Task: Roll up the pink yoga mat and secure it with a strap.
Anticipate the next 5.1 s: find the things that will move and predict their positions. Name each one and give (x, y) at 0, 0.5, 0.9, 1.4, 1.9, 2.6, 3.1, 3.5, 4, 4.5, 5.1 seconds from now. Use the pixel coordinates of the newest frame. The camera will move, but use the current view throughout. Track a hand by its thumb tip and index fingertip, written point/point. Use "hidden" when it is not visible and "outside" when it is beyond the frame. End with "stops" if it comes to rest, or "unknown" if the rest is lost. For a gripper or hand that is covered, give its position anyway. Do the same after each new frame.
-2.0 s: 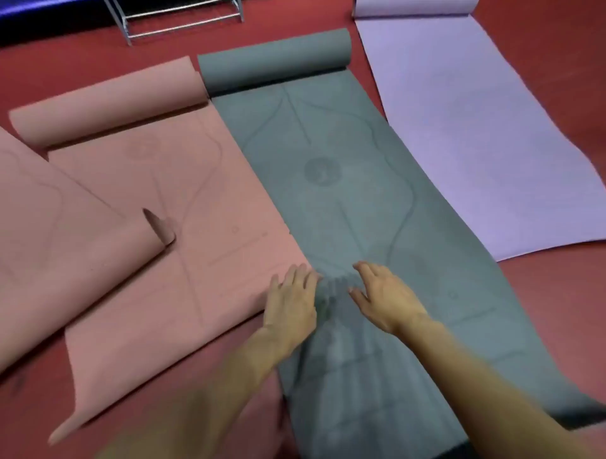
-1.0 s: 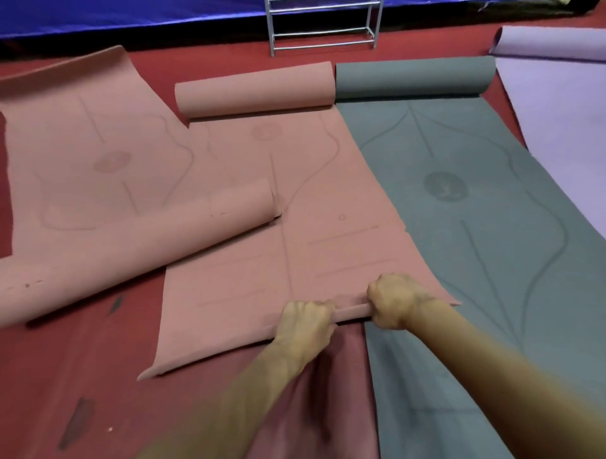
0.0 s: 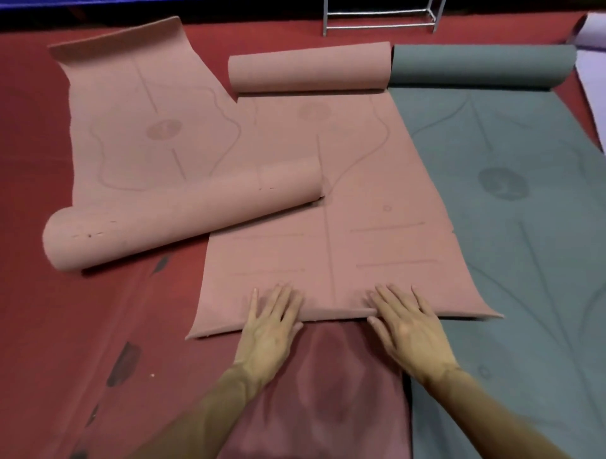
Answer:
left hand: (293, 322)/(295, 298) (293, 338)/(303, 329) (284, 347)/(302, 333) (302, 346)/(302, 344) (297, 329)/(298, 333) (304, 340)/(324, 315) (294, 343)/(326, 317) (292, 339)/(319, 323) (300, 337)/(303, 316) (307, 322)/(307, 307) (306, 327)/(308, 314)
right hand: (374, 316)/(375, 295) (371, 334)/(368, 328) (373, 336)/(369, 325) (368, 339)/(367, 336) (369, 331)/(375, 340) (365, 326)/(349, 313) (372, 333)/(358, 312) (377, 338)/(356, 316) (373, 330)/(357, 305) (361, 325)/(364, 306) (369, 325)/(368, 312)

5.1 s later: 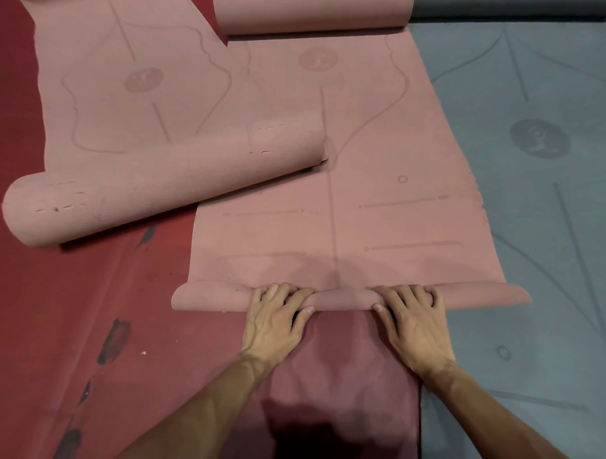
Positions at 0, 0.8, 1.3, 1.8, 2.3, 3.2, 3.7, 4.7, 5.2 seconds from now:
left hand: (308, 303)/(310, 289) (306, 275)/(306, 276) (303, 279)/(306, 264) (302, 280)/(296, 254) (276, 275)/(277, 257) (279, 277)/(263, 262) (266, 269)/(265, 263) (270, 273)/(267, 258) (275, 266)/(274, 257)
right hand: (379, 302)/(377, 287) (377, 277)/(383, 279) (383, 275)/(386, 265) (390, 272)/(393, 263) (396, 273)/(409, 248) (405, 274)/(430, 273) (408, 276)/(420, 267) (409, 275)/(423, 255) (410, 263)/(417, 257)

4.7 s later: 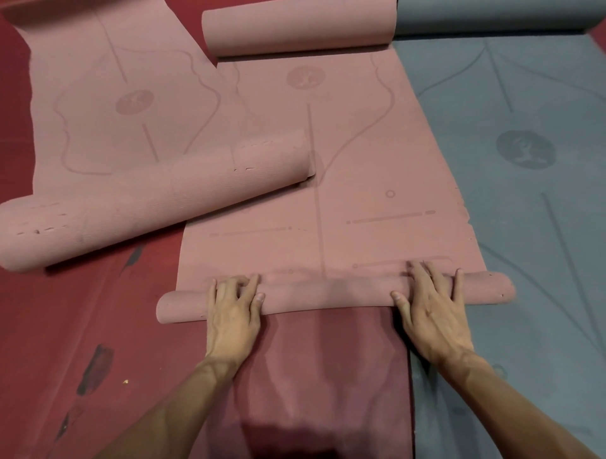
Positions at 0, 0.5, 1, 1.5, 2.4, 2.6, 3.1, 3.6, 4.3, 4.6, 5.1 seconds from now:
pink yoga mat: (323, 180) (322, 178) (322, 175) (322, 173) (321, 170) stops
left hand: (256, 293)/(254, 277) (261, 285)/(261, 275) (270, 276)/(260, 254) (269, 262)/(262, 245) (290, 263)/(270, 247) (290, 268)/(269, 250) (288, 268)/(271, 244) (302, 266)/(291, 231) (299, 265)/(292, 236) (303, 255)/(293, 230) (307, 269)/(295, 235)
right hand: (398, 291)/(412, 270) (399, 279)/(407, 272) (390, 269)/(408, 252) (385, 254)/(399, 257) (368, 246)/(379, 245) (368, 241)/(382, 246) (363, 250)/(380, 225) (359, 250)/(371, 233) (346, 246)/(362, 220) (348, 256)/(355, 227) (353, 264)/(357, 234)

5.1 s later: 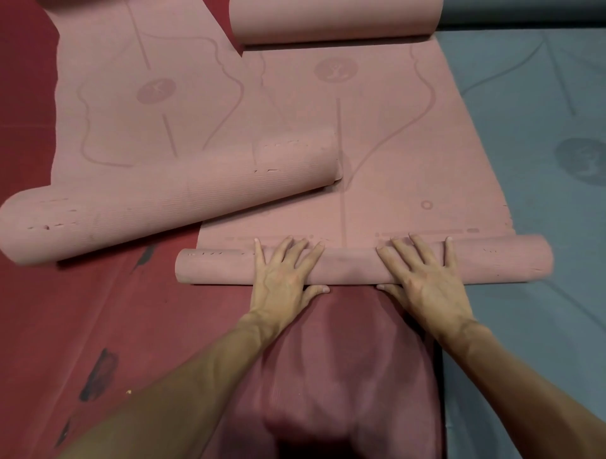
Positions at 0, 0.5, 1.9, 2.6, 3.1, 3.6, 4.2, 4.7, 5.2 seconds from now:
pink yoga mat: (349, 170) (349, 171) (345, 228) (349, 227) (349, 219) (347, 204) (348, 201) (344, 194) (344, 192)
left hand: (329, 286)/(317, 245) (316, 281)/(314, 248) (315, 405)/(309, 362) (320, 367)/(308, 331) (297, 353)/(291, 324) (294, 322)/(282, 300) (292, 318)/(285, 290) (296, 300)/(298, 289) (295, 300)/(293, 278)
right hand: (381, 284)/(387, 249) (392, 274)/(389, 248) (390, 415)/(393, 374) (377, 382)/(389, 345) (369, 371)/(379, 329) (370, 347)/(385, 314) (368, 329)/(383, 305) (374, 318)/(403, 313) (356, 326)/(377, 292)

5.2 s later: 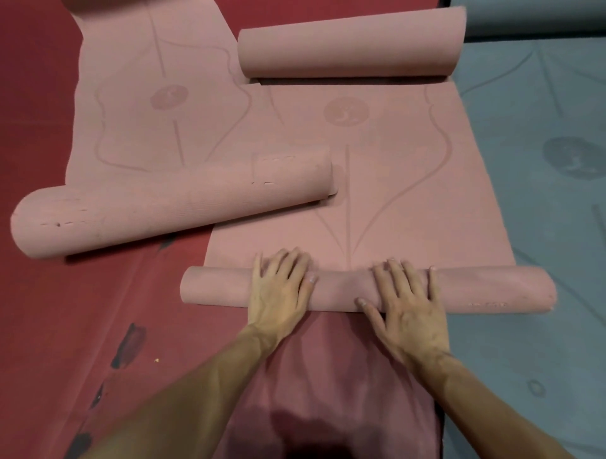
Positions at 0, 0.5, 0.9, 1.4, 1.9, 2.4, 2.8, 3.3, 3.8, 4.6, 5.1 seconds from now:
pink yoga mat: (352, 180) (353, 173) (353, 170) (352, 167) (353, 167) (352, 167) (352, 167) (352, 166) (352, 181) (357, 190) (356, 206)
left hand: (309, 276)/(306, 259) (328, 280)/(321, 248) (332, 277)/(327, 248) (334, 291)/(321, 245) (322, 290)/(322, 246) (333, 284)/(324, 242) (333, 262)/(328, 239) (341, 292)/(325, 242) (328, 285)/(323, 245) (331, 321)/(316, 277) (323, 347)/(313, 305)
right hand: (363, 298)/(381, 270) (368, 287)/(385, 258) (371, 282)/(389, 246) (373, 273)/(390, 247) (375, 278)/(392, 251) (389, 283)/(386, 247) (373, 271)/(385, 243) (372, 288)/(393, 245) (386, 280)/(399, 258) (371, 323)/(394, 282) (379, 355)/(394, 312)

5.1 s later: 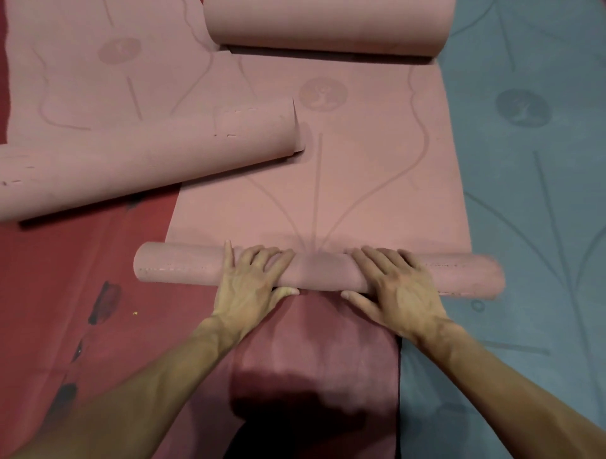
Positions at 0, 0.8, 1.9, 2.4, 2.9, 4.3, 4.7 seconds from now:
pink yoga mat: (322, 153) (323, 153) (324, 148) (313, 150) (307, 137) (314, 124) (313, 121)
left hand: (296, 286)/(285, 252) (295, 258)/(287, 237) (280, 224)/(281, 222) (240, 239)/(225, 214) (243, 228)/(238, 222) (252, 200)/(250, 189) (261, 203)/(256, 189)
right hand: (346, 288)/(360, 251) (347, 263)/(364, 237) (343, 241)/(356, 230) (341, 241)/(358, 232) (342, 234)/(358, 231) (324, 206)/(337, 193) (313, 202)/(326, 192)

